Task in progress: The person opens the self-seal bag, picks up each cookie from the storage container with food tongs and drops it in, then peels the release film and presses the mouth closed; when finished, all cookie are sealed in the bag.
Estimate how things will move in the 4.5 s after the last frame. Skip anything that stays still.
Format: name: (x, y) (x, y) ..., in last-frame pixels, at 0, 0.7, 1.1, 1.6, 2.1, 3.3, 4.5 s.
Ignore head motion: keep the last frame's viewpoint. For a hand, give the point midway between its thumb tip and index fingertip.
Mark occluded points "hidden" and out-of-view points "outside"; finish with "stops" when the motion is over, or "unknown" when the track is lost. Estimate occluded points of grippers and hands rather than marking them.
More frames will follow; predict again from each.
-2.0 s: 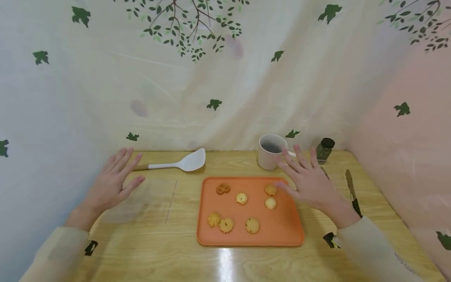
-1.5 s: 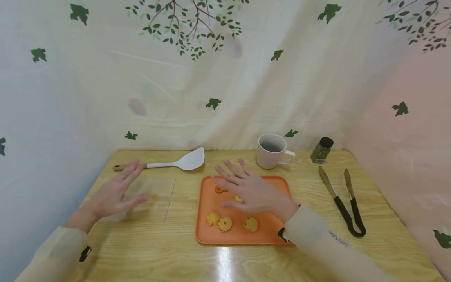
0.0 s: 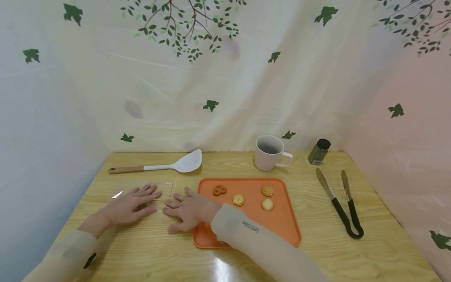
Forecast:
left hand: (159, 200) (153, 201) (148, 200) stops

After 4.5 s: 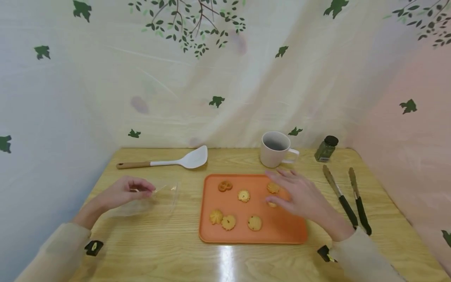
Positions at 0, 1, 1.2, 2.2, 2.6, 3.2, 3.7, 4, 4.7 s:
metal tongs with black handles: (350, 200) (350, 200) (350, 200) (351, 199) (353, 200) (336, 200) (303, 220) (296, 221) (291, 223)
right hand: (266, 187) (351, 195) (353, 196) (351, 200) (354, 202) (341, 203) (310, 222) (302, 224) (299, 223)

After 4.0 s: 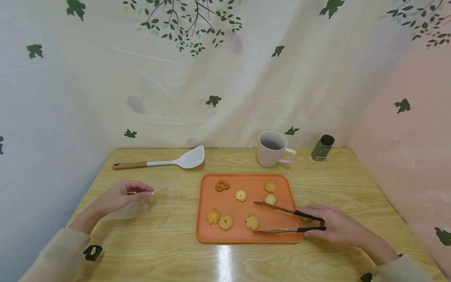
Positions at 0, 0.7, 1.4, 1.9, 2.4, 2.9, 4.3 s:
clear plastic self-seal bag: (143, 201) (143, 202) (143, 203) (143, 203) (144, 202) (147, 205) (153, 205)
metal tongs with black handles: (293, 220) (288, 222) (286, 222) (286, 220) (279, 213) (241, 201) (186, 198)
round cookie with dark specks: (252, 222) (252, 222) (251, 221) (251, 219) (242, 212) (207, 204) (161, 204)
left hand: (152, 193) (152, 194) (153, 195) (153, 195) (154, 194) (158, 197) (168, 197)
right hand: (299, 223) (296, 222) (295, 222) (296, 221) (287, 214) (251, 201) (199, 202)

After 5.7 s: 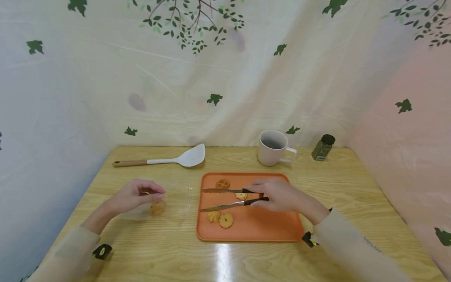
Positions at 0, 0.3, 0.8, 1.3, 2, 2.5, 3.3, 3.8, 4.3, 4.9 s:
metal tongs with black handles: (238, 197) (259, 213) (263, 218) (262, 218) (262, 218) (263, 214) (254, 204) (239, 194) (216, 191) (198, 193)
round scalloped cookie with centre hole: (226, 221) (226, 221) (226, 221) (226, 221) (227, 220) (227, 215) (219, 206) (206, 194) (184, 193) (170, 198)
right hand: (247, 198) (267, 212) (271, 218) (271, 218) (271, 218) (272, 214) (264, 204) (249, 194) (225, 194) (210, 198)

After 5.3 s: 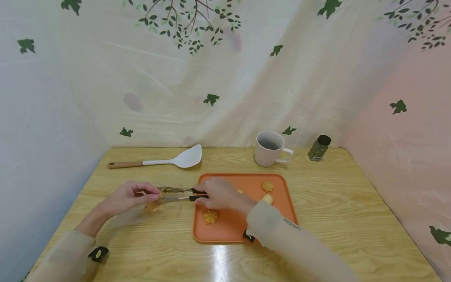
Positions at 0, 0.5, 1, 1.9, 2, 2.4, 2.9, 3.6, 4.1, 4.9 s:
metal tongs with black handles: (185, 194) (178, 197) (189, 200) (243, 213) stops
right hand: (195, 197) (189, 197) (200, 201) (252, 214) stops

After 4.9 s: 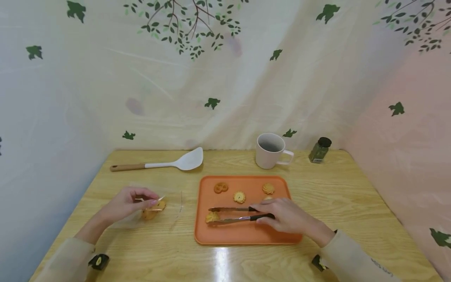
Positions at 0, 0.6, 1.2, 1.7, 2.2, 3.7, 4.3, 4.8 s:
metal tongs with black handles: (244, 214) (246, 209) (246, 209) (244, 211) (245, 211) (188, 202) (181, 198) (188, 199)
golden swirl flower cookie: (212, 217) (213, 211) (214, 210) (215, 215) (219, 212) (162, 202) (157, 202) (158, 206)
right hand: (254, 214) (256, 208) (255, 208) (253, 212) (254, 212) (199, 202) (193, 200) (198, 198)

